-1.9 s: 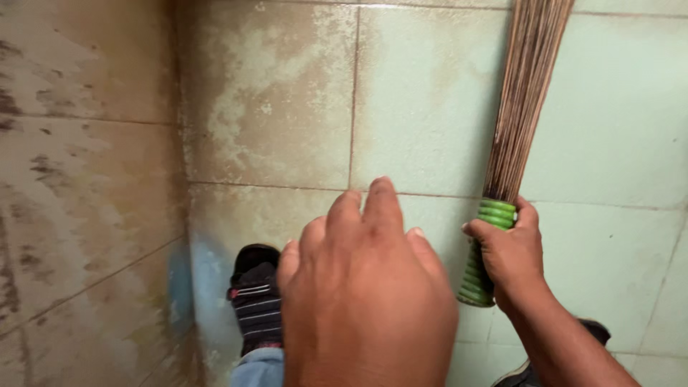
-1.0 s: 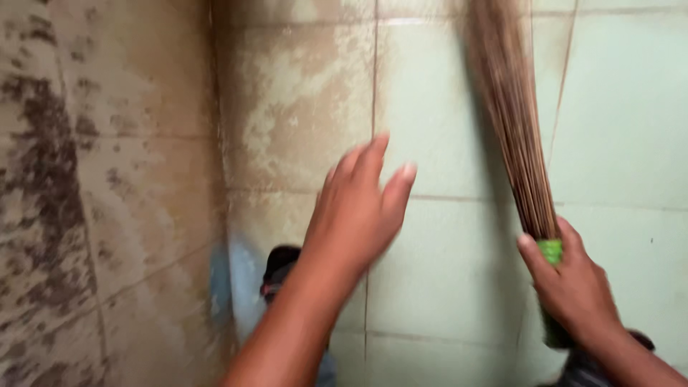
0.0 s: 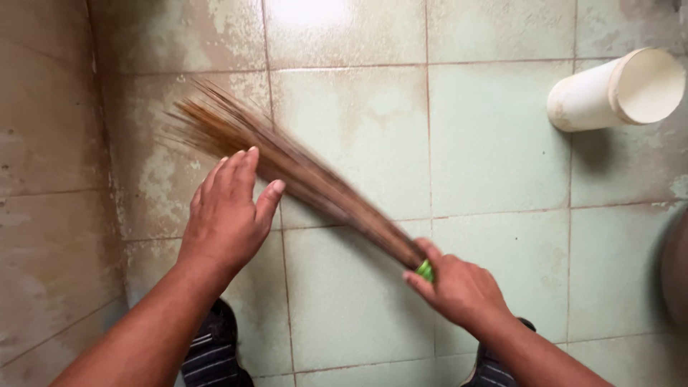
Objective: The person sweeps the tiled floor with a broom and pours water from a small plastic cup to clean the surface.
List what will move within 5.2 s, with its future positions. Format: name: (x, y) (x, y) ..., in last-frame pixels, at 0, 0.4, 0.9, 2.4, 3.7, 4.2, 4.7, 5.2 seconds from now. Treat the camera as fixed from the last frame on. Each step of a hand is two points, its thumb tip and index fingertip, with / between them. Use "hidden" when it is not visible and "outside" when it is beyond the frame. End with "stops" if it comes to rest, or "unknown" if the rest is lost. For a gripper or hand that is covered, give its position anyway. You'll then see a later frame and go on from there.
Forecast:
stick broom with green handle: (335, 202) (345, 177) (411, 135) (407, 184) (442, 359) (396, 354) outside (453, 379)
left hand: (279, 187)/(249, 149) (277, 181)/(244, 144) (282, 176)/(249, 138) (340, 168)/(312, 121) outside/(325, 356) outside outside outside
right hand: (408, 278)/(423, 248) (408, 248)/(427, 223) (404, 191)/(433, 176) (476, 268)/(493, 243) (517, 383)/(504, 328) outside/(478, 378) outside outside/(559, 377)

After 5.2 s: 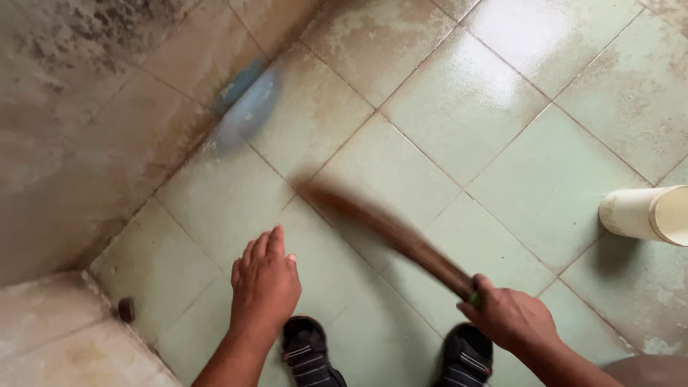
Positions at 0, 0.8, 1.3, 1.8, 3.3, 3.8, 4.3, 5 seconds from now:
stick broom with green handle: (409, 245) (390, 325) (328, 260) (347, 240) (273, 264) (324, 206) (261, 236) (331, 195)
left hand: (290, 259)/(274, 227) (252, 303)/(238, 285) (237, 316)/(217, 302) (230, 333)/(210, 319) (230, 342)/(209, 329) (231, 334)/(207, 321) (222, 344)/(198, 332) (225, 331)/(201, 318)
right hand: (458, 315)/(472, 300) (433, 337)/(437, 304) (379, 299)/(394, 279) (386, 287)/(404, 263) (312, 296)/(337, 273) (346, 258)/(370, 236) (301, 277)/(304, 239) (357, 252)/(374, 225)

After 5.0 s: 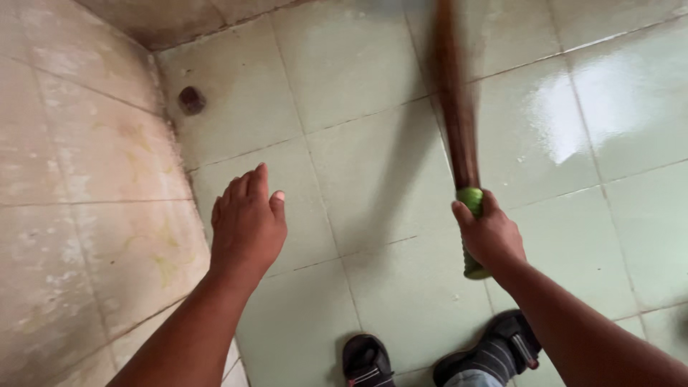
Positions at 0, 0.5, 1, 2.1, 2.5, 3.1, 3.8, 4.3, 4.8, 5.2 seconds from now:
stick broom with green handle: (460, 134) (497, 163) (469, 220) (586, 219) (575, 220) (519, 183) (454, 236) (462, 249) (446, 268) (448, 200)
left hand: (281, 196)/(262, 168) (352, 201)/(339, 169) (380, 201)/(369, 166) (432, 191)/(410, 150) (437, 198)/(408, 160) (415, 200)/(384, 164) (414, 201)/(387, 163) (448, 213)/(423, 174) (488, 231)/(468, 190) (434, 198)/(422, 159)
right hand: (451, 205)/(476, 192) (509, 225)/(533, 211) (526, 308)/(538, 272) (555, 287)/(572, 286) (557, 269)/(578, 273) (509, 236)/(533, 232) (528, 309)/(543, 276) (515, 327)/(532, 307) (485, 367)/(504, 346) (457, 294)/(480, 301)

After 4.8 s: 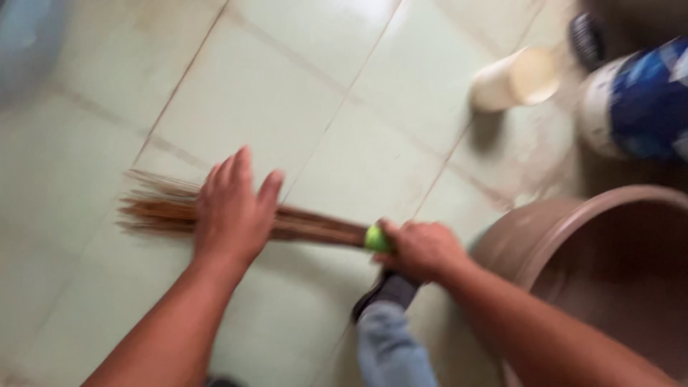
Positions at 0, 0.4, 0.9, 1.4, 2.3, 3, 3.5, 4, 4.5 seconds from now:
stick broom with green handle: (296, 225) (251, 167) (248, 209) (272, 184) (261, 99) (251, 132) (239, 148) (240, 163) (230, 170)
left hand: (276, 183)/(239, 158) (208, 199)/(170, 169) (221, 201)/(183, 169) (228, 195)/(192, 165) (221, 163)/(190, 128) (175, 122)/(134, 78) (197, 105)/(174, 55) (214, 111)/(197, 56) (211, 112)/(194, 60)
right hand: (375, 273)/(384, 238) (319, 237)/(348, 218) (313, 257)/(339, 235) (334, 240)/(357, 220) (300, 162)/(326, 159) (312, 179)/(334, 157) (296, 197)/(323, 183) (311, 200)/(336, 184) (304, 200)/(329, 180)

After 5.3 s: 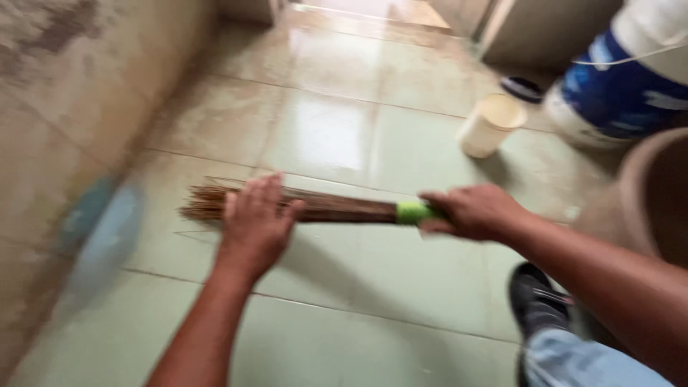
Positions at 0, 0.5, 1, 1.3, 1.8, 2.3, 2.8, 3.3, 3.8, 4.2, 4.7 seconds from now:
stick broom with green handle: (339, 210) (327, 219) (314, 252) (337, 240) (335, 231) (377, 176) (368, 195) (398, 195) (316, 250) (291, 254) (248, 323)
left hand: (297, 197)/(271, 164) (301, 194)/(276, 157) (280, 191)/(250, 165) (279, 192)/(252, 170) (284, 195)/(255, 171) (282, 205)/(256, 178) (282, 210)/(258, 185) (289, 210)/(265, 187) (291, 209)/(267, 186) (288, 212)/(263, 186) (271, 199)/(243, 177)
right hand: (424, 232)/(423, 197) (414, 248)/(411, 215) (400, 264)/(414, 248) (414, 272)/(431, 250) (406, 274)/(435, 266) (405, 234)/(437, 246) (391, 249)/(417, 267) (429, 248)/(451, 270) (370, 300)/(398, 279) (351, 301)/(380, 280) (347, 335)/(368, 307)

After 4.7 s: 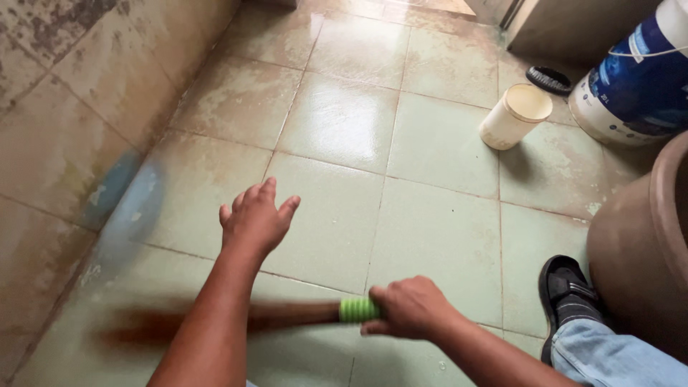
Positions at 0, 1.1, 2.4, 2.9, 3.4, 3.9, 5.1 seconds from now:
stick broom with green handle: (269, 316) (255, 336) (306, 224) (290, 248) (323, 210) (312, 208) (319, 209)
left hand: (295, 200)/(269, 178) (304, 208)/(282, 184) (310, 207)/(287, 182) (307, 202)/(283, 180) (271, 183)/(241, 178) (271, 185)/(242, 178) (293, 198)/(265, 184)
right hand: (363, 334)/(385, 309) (321, 350)/(325, 316) (353, 271)/(372, 253) (349, 294)/(367, 271) (372, 273)/(397, 259) (364, 264)/(386, 255) (373, 268)/(397, 260)

